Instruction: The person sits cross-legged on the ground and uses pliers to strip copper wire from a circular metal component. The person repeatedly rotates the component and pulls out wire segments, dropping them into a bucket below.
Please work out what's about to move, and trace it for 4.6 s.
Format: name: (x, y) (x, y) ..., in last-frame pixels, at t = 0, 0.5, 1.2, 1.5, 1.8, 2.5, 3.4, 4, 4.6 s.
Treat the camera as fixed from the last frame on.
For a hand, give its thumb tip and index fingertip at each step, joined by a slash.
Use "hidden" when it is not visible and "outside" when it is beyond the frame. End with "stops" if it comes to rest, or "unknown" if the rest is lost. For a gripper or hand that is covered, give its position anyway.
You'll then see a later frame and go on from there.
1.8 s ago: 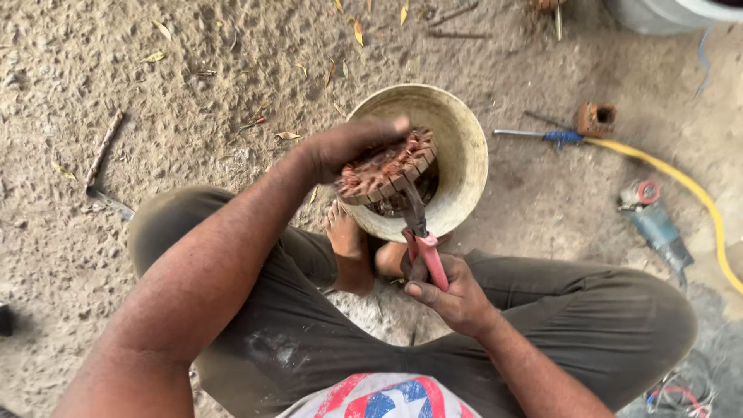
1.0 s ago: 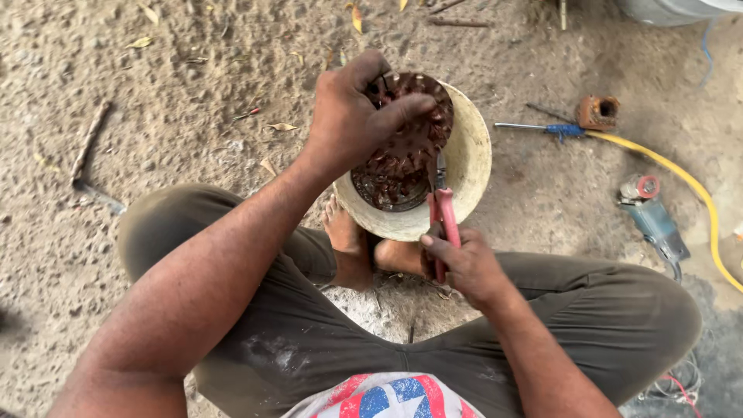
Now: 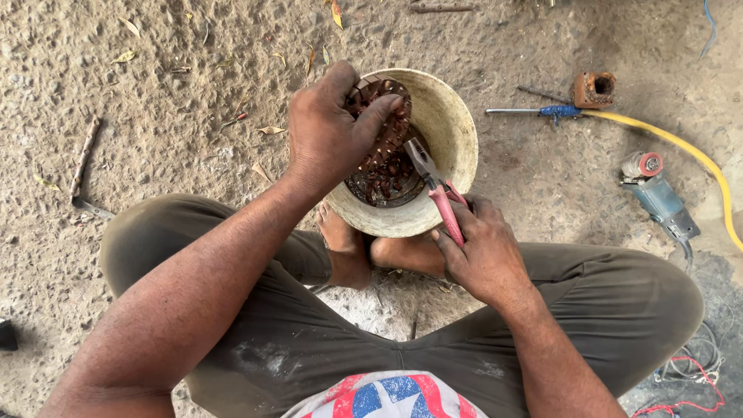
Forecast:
round metal stator with copper wire: (374, 125) (385, 128) (389, 118) (373, 110) (292, 49) (368, 114) (357, 157) (368, 159) (359, 157)
pink-handled pliers: (439, 190) (426, 199) (434, 190) (437, 191) (466, 195) (442, 200) (416, 213) (408, 223) (411, 215)
left hand: (392, 97)/(359, 97) (407, 114)/(373, 108) (405, 91)/(374, 91) (382, 76)/(354, 78) (287, 4)/(268, 27) (358, 62)/(351, 84) (376, 85)/(392, 138) (408, 116)/(381, 118) (372, 83)/(380, 130)
right hand: (434, 237)/(449, 202) (424, 238)/(434, 231) (428, 230)/(437, 225) (427, 232)/(434, 222) (456, 235)/(469, 239) (445, 248)/(433, 213) (424, 259)/(418, 217) (408, 266)/(412, 253) (412, 257)/(408, 229)

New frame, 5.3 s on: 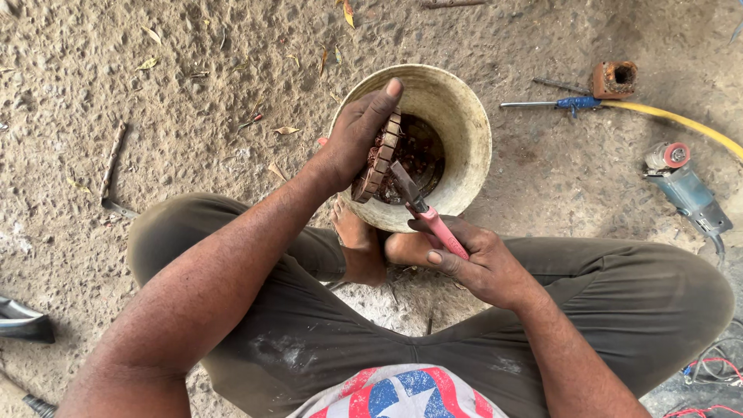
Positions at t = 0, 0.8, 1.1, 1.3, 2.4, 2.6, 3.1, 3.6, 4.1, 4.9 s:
round metal stator with copper wire: (378, 157) (393, 158) (393, 155) (387, 143) (390, 146) (379, 142) (376, 153) (378, 159) (372, 160) (388, 148)
pink-handled pliers: (426, 214) (437, 232) (445, 228) (449, 214) (431, 239) (420, 234) (433, 209) (436, 213) (425, 221) (412, 254)
left hand: (391, 88)/(408, 105) (396, 92)/(416, 128) (416, 110)/(414, 123) (413, 111)/(388, 108) (366, 77)/(369, 107) (348, 72)/(378, 107) (364, 81)/(387, 109) (383, 89)/(398, 119) (405, 81)/(392, 126) (358, 52)/(400, 106)
right hand: (429, 257)/(421, 221) (423, 291)/(429, 285) (426, 272)/(420, 266) (439, 244)/(436, 231) (440, 320)/(432, 333) (426, 307)/(413, 316) (432, 258)/(430, 207) (441, 255)/(432, 211) (429, 239)/(438, 219) (428, 339)/(393, 288)

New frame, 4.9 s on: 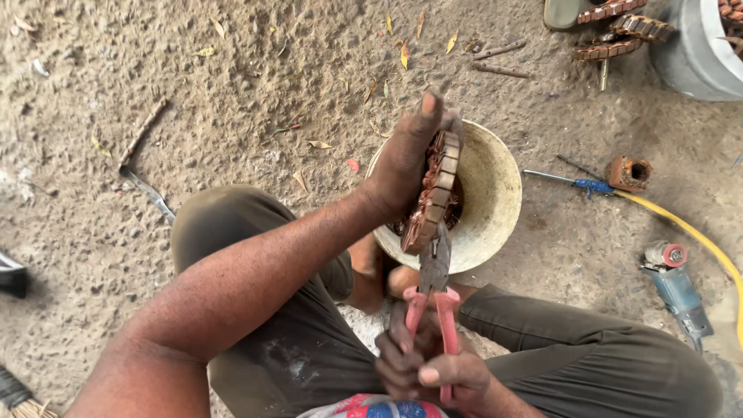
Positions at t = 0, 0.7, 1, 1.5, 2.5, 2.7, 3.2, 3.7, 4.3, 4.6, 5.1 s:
round metal stator with copper wire: (432, 190) (429, 180) (420, 157) (435, 177) (420, 171) (409, 168) (414, 160) (435, 165) (410, 165) (413, 159) (377, 164)
pink-handled pliers: (432, 294) (454, 246) (449, 240) (443, 249) (454, 225) (456, 220) (431, 232) (452, 240) (433, 225) (441, 221) (412, 279)
left hand: (432, 101)/(448, 154) (470, 148)/(436, 145) (442, 122)/(408, 133) (448, 137)/(417, 148) (446, 151)/(406, 143) (439, 146)/(399, 143) (437, 145)/(399, 139) (455, 163)/(421, 143) (439, 151)/(403, 142) (436, 141)/(404, 142) (373, 80)/(369, 124)
right hand: (434, 382)/(406, 323) (432, 293)/(429, 277) (433, 281)/(428, 251) (430, 311)/(406, 248) (450, 236)/(467, 241) (446, 229)/(472, 232) (420, 271)/(418, 250) (469, 269)/(436, 270) (416, 253)/(430, 241) (428, 250)/(446, 230) (408, 315)/(409, 277)

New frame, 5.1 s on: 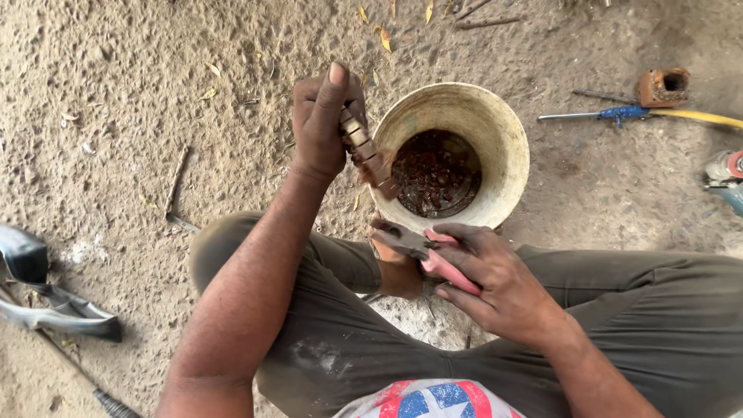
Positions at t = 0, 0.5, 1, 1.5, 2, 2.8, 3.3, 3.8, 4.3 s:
round metal stator with copper wire: (367, 151) (391, 185) (389, 193) (389, 184) (380, 175) (391, 188) (379, 179) (386, 185) (386, 190)
pink-handled pliers: (432, 254) (447, 244) (450, 242) (429, 275) (438, 240) (446, 249) (429, 274) (465, 226) (449, 246)
left hand: (337, 72)/(351, 115) (409, 108)/(398, 154) (422, 118)/(393, 155) (373, 94)/(389, 140) (369, 79)/(387, 132) (436, 110)/(407, 140) (316, 90)/(383, 135) (395, 97)/(396, 149) (427, 111)/(395, 154)
right hand: (437, 291)/(429, 253) (449, 288)/(440, 234) (458, 280)/(452, 236) (468, 324)/(442, 328) (436, 288)/(428, 270) (446, 287)/(438, 261) (467, 316)/(407, 293) (460, 268)/(452, 246) (458, 284)/(456, 243)

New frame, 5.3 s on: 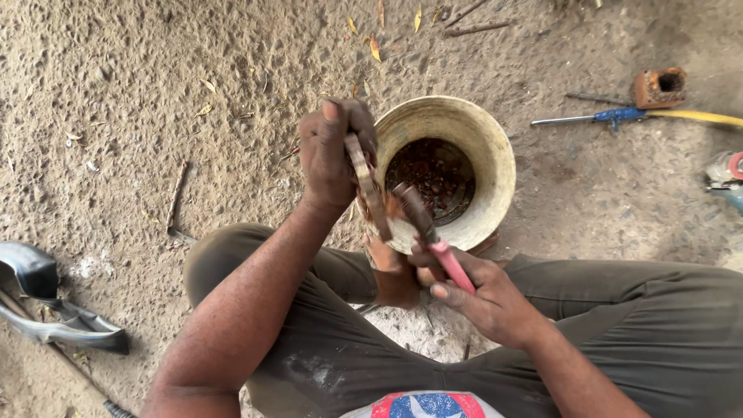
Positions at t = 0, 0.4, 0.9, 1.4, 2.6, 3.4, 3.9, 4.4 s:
round metal stator with copper wire: (368, 187) (387, 184) (446, 161) (431, 149) (417, 157) (437, 155) (380, 118) (405, 129)
pink-handled pliers: (437, 245) (433, 246) (487, 238) (499, 214) (476, 213) (466, 218) (468, 217) (475, 206)
left hand: (327, 105)/(362, 147) (356, 115)/(362, 144) (425, 137)/(440, 124) (425, 123)/(419, 119) (429, 144)/(402, 129) (448, 159)/(425, 144) (373, 96)/(361, 102) (391, 111)/(386, 118)
right hand: (437, 289)/(424, 259) (434, 291)/(430, 270) (508, 297)/(495, 310) (470, 248)/(485, 247) (468, 254)/(481, 227) (460, 253)/(477, 251) (459, 257)/(470, 253) (451, 241)/(459, 248)

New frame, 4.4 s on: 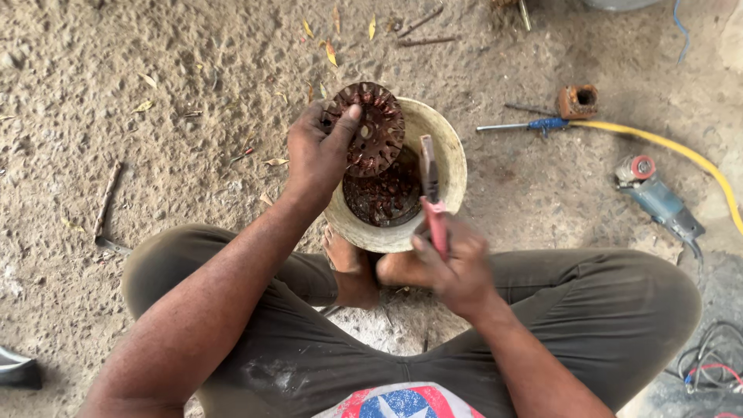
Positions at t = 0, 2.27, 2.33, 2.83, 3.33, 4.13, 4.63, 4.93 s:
round metal stator with copper wire: (365, 129) (365, 147) (366, 149) (393, 160) (379, 187) (339, 181) (349, 185) (359, 180)
pink-handled pliers: (432, 202) hidden hidden (491, 170) (440, 188) (394, 230) (399, 237) (401, 243)
left hand: (351, 110)/(346, 118) (364, 135)/(349, 141) (365, 137)/(350, 142) (386, 138)/(384, 138) (373, 124)/(387, 156) (340, 99)/(357, 155) (365, 112)/(373, 159) (369, 113)/(377, 158)
right hand: (411, 236)/(418, 243) outside outside (470, 194)/(463, 181) (428, 229)/(418, 217) (401, 265)/(397, 228) (407, 276)/(405, 258) (394, 293)/(402, 286)

